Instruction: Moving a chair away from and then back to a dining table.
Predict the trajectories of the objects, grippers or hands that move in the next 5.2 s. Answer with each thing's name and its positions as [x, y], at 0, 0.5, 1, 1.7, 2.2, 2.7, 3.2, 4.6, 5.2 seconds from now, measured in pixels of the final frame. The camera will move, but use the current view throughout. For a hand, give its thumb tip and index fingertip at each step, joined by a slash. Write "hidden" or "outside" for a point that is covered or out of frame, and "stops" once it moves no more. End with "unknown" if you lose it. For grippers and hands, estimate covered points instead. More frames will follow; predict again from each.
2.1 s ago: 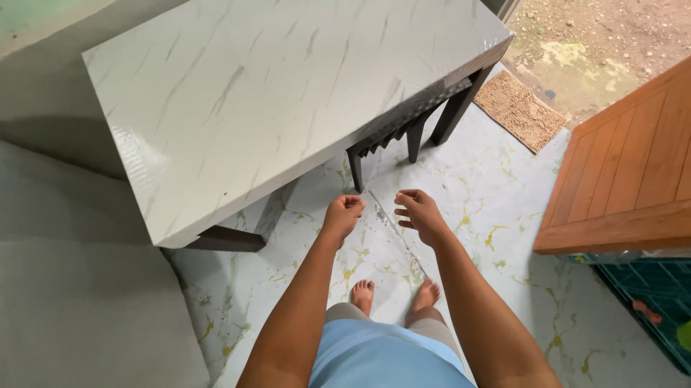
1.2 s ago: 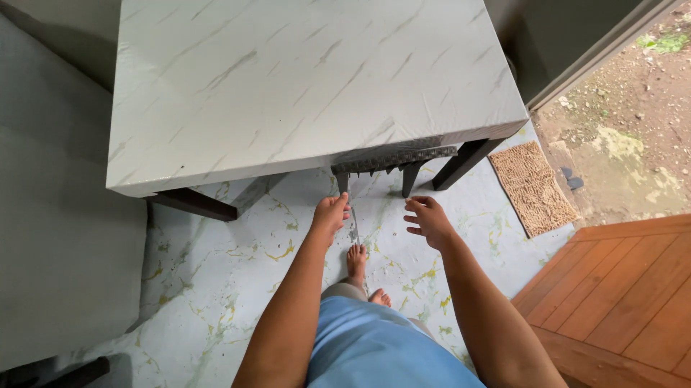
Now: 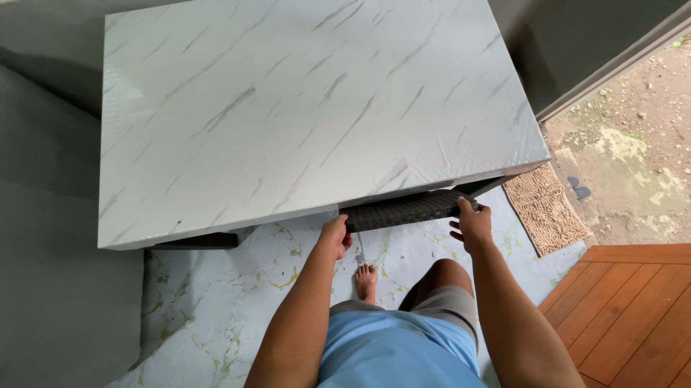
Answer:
dark brown woven plastic chair: [404, 208] [403, 215] [385, 230] [376, 241] [376, 240] [372, 249] [379, 261] [369, 287] [377, 297]
left hand: [345, 214]/[348, 223] [346, 222]/[349, 225] [330, 248]/[334, 255] [320, 300]/[328, 313] [326, 313]/[322, 323] [314, 320]/[311, 332] [311, 338]/[307, 345] outside outside
right hand: [459, 199]/[474, 206] [464, 218]/[478, 225] [448, 257]/[461, 262] [443, 308]/[457, 304] [436, 325]/[438, 327] [420, 342]/[422, 346] [415, 383]/[416, 386] outside outside

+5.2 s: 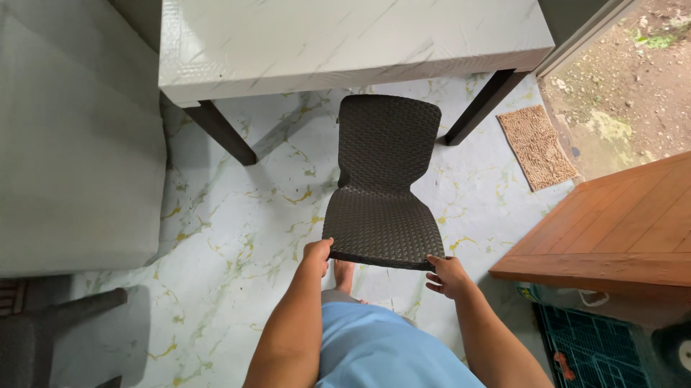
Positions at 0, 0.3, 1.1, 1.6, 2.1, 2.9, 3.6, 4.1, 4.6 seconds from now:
dark brown woven plastic chair: [382, 185] [379, 190] [377, 199] [375, 207] [374, 214] [367, 225] [360, 250] [357, 277] [341, 289]
left hand: [331, 238]/[328, 247] [329, 245]/[324, 254] [329, 254]/[325, 263] [324, 255]/[320, 262] [318, 262]/[316, 271] [313, 276]/[307, 283] [313, 309]/[312, 320] [308, 336]/[308, 347] [294, 347]/[295, 355]
right hand: [428, 257]/[430, 261] [427, 262]/[429, 264] [424, 270]/[427, 275] [420, 274]/[421, 281] [412, 287]/[413, 294] [408, 297]/[410, 305] [414, 318]/[415, 323] [412, 344]/[417, 351] [398, 359]/[402, 363]

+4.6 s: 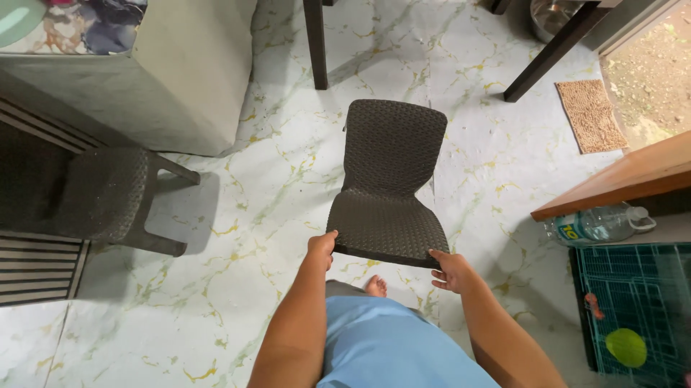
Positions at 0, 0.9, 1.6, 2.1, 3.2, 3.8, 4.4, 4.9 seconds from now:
dark brown woven plastic chair: [387, 186] [336, 226] [337, 254] [344, 274] [296, 310] [240, 327] [201, 327] [184, 327]
left hand: [335, 230]/[333, 241] [276, 261]/[271, 268] [279, 291]/[274, 298] [280, 323]/[276, 333] [236, 361]/[239, 374] [183, 387]/outside outside outside
right hand: [430, 252]/[433, 259] [356, 308]/[357, 315] [366, 338]/[367, 342] [378, 353]/[380, 358] [340, 381]/[346, 386] outside [259, 382]/outside [251, 370]/[267, 373]

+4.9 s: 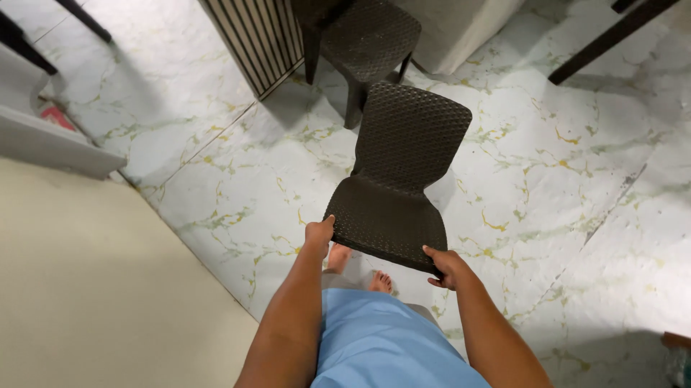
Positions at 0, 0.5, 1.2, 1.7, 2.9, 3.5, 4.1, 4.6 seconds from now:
dark brown woven plastic chair: [396, 178] [395, 179] [372, 174] [359, 160] [356, 146] [357, 145] [344, 144] [333, 140]
left hand: [333, 215]/[330, 227] [331, 217]/[331, 230] [314, 197]/[312, 212] [297, 166]/[292, 180] [309, 120]/[299, 127] [308, 115]/[296, 122] [313, 106]/[301, 110] [296, 98]/[284, 101]
right hand: [423, 247]/[427, 259] [421, 247]/[429, 263] [397, 238]/[402, 256] [365, 219]/[366, 241] [338, 195]/[331, 210] [330, 191]/[321, 203] [307, 182]/[296, 193] [286, 170]/[273, 181]

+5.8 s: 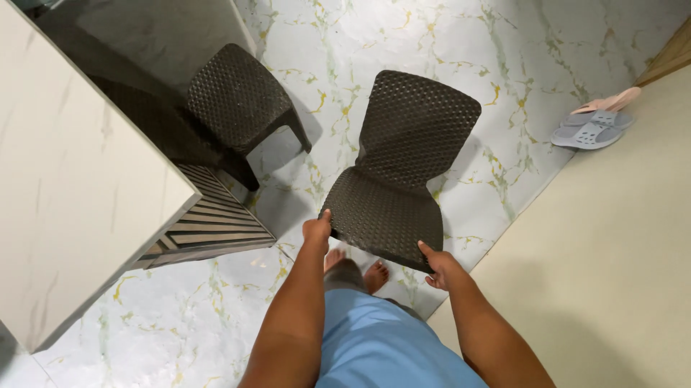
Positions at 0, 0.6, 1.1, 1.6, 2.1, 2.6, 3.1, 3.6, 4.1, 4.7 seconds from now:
dark brown woven plastic chair: [397, 175] [371, 194] [353, 199] [333, 202] [326, 211] [298, 238] [280, 262] [247, 264] [231, 249] [230, 223]
left hand: [329, 210]/[325, 223] [298, 221]/[294, 233] [279, 218]/[276, 231] [262, 218]/[264, 227] [253, 228]/[253, 237] [225, 259]/[226, 259] [224, 293]/[227, 298] [199, 284]/[199, 290] [190, 255]/[191, 252] [199, 219]/[198, 216]
right hand: [418, 241]/[422, 259] [383, 265]/[384, 284] [366, 268]/[368, 288] [357, 262]/[359, 282] [349, 270]/[352, 292] [319, 299]/[324, 315] [295, 314]/[299, 332] [257, 310]/[259, 330] [243, 294]/[242, 314] [246, 266]/[244, 283]

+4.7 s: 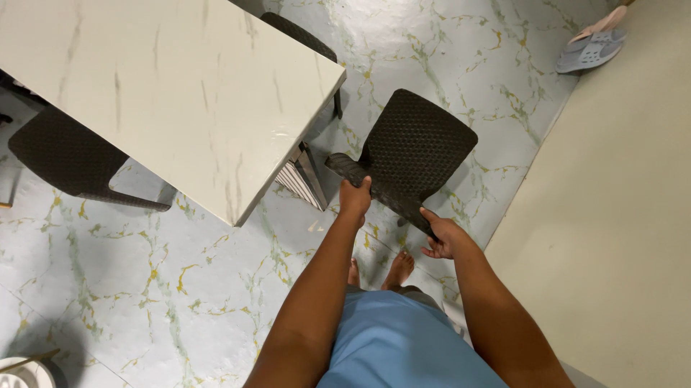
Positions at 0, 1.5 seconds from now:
dark brown woven plastic chair: [401, 168] [420, 110]
left hand: [370, 177]/[362, 181] [435, 115]/[425, 113]
right hand: [422, 207]/[423, 227] [483, 139]/[484, 157]

